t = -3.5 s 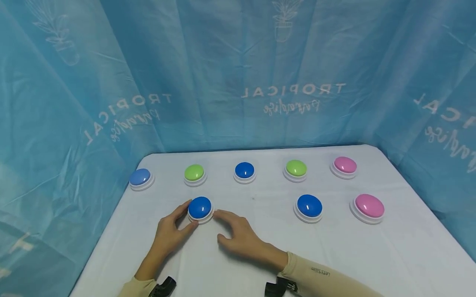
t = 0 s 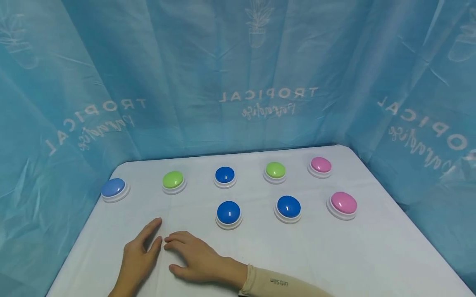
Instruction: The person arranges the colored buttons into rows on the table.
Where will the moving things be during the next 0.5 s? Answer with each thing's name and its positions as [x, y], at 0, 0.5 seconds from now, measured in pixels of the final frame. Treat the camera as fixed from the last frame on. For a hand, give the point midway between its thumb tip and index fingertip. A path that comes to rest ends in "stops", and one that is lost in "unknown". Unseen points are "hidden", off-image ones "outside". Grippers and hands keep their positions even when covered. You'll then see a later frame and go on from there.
left hand: [161, 228] [116, 220]
right hand: [168, 257] [142, 238]

